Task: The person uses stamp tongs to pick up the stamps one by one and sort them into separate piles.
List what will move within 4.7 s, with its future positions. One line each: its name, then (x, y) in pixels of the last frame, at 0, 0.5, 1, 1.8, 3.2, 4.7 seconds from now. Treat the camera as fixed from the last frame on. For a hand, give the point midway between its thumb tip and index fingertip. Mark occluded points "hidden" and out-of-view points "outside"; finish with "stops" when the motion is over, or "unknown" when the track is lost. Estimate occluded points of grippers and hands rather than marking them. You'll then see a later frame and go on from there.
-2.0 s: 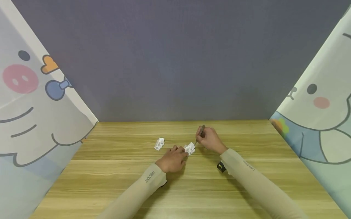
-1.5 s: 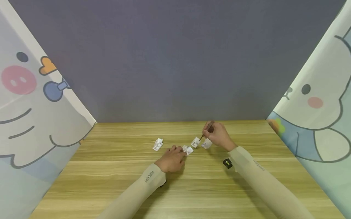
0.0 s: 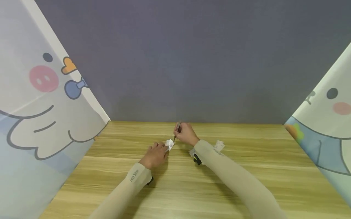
metal stamp tongs: (177, 132) (176, 132) (192, 131) (209, 140) (186, 129) (180, 127)
white postage stamp: (199, 153) (199, 153) (199, 153) (199, 153) (176, 142) (169, 144)
left hand: (167, 154) (167, 156) (174, 154) (194, 164) (169, 149) (168, 155)
right hand: (174, 134) (174, 134) (189, 133) (206, 144) (182, 132) (177, 130)

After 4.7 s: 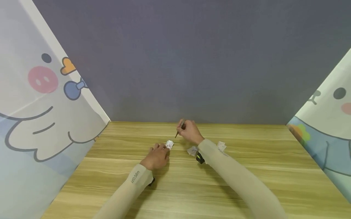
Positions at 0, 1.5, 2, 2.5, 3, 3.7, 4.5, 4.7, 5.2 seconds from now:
metal stamp tongs: (180, 128) (202, 138) (202, 137) (212, 130) (228, 132) (230, 136) (211, 133) (208, 133) (206, 131)
cream postage stamp: (192, 151) (192, 151) (193, 151) (200, 144) (219, 147) stops
left hand: (168, 156) (188, 161) (189, 161) (190, 161) (206, 158) (213, 159) (197, 160) stops
right hand: (177, 131) (199, 141) (199, 140) (209, 133) (225, 135) (228, 137) (208, 136) (205, 136) (203, 133)

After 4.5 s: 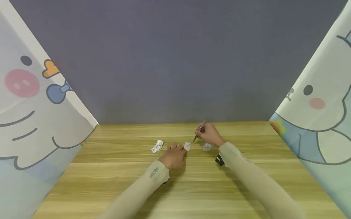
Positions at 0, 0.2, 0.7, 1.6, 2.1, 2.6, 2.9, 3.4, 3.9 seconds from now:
metal stamp tongs: (199, 131) (196, 132) (194, 129) (187, 128) (174, 128) (192, 128) (205, 129) (212, 133) (209, 130)
pale pinkish postage stamp: (187, 147) (187, 147) (186, 145) (181, 140) (168, 141) (186, 142) (199, 143) (207, 145) (207, 145)
left hand: (186, 158) (185, 159) (186, 157) (176, 155) (159, 149) (175, 151) (194, 153) (205, 158) (201, 155)
right hand: (197, 134) (193, 134) (192, 132) (183, 130) (172, 130) (189, 130) (202, 131) (210, 135) (208, 131)

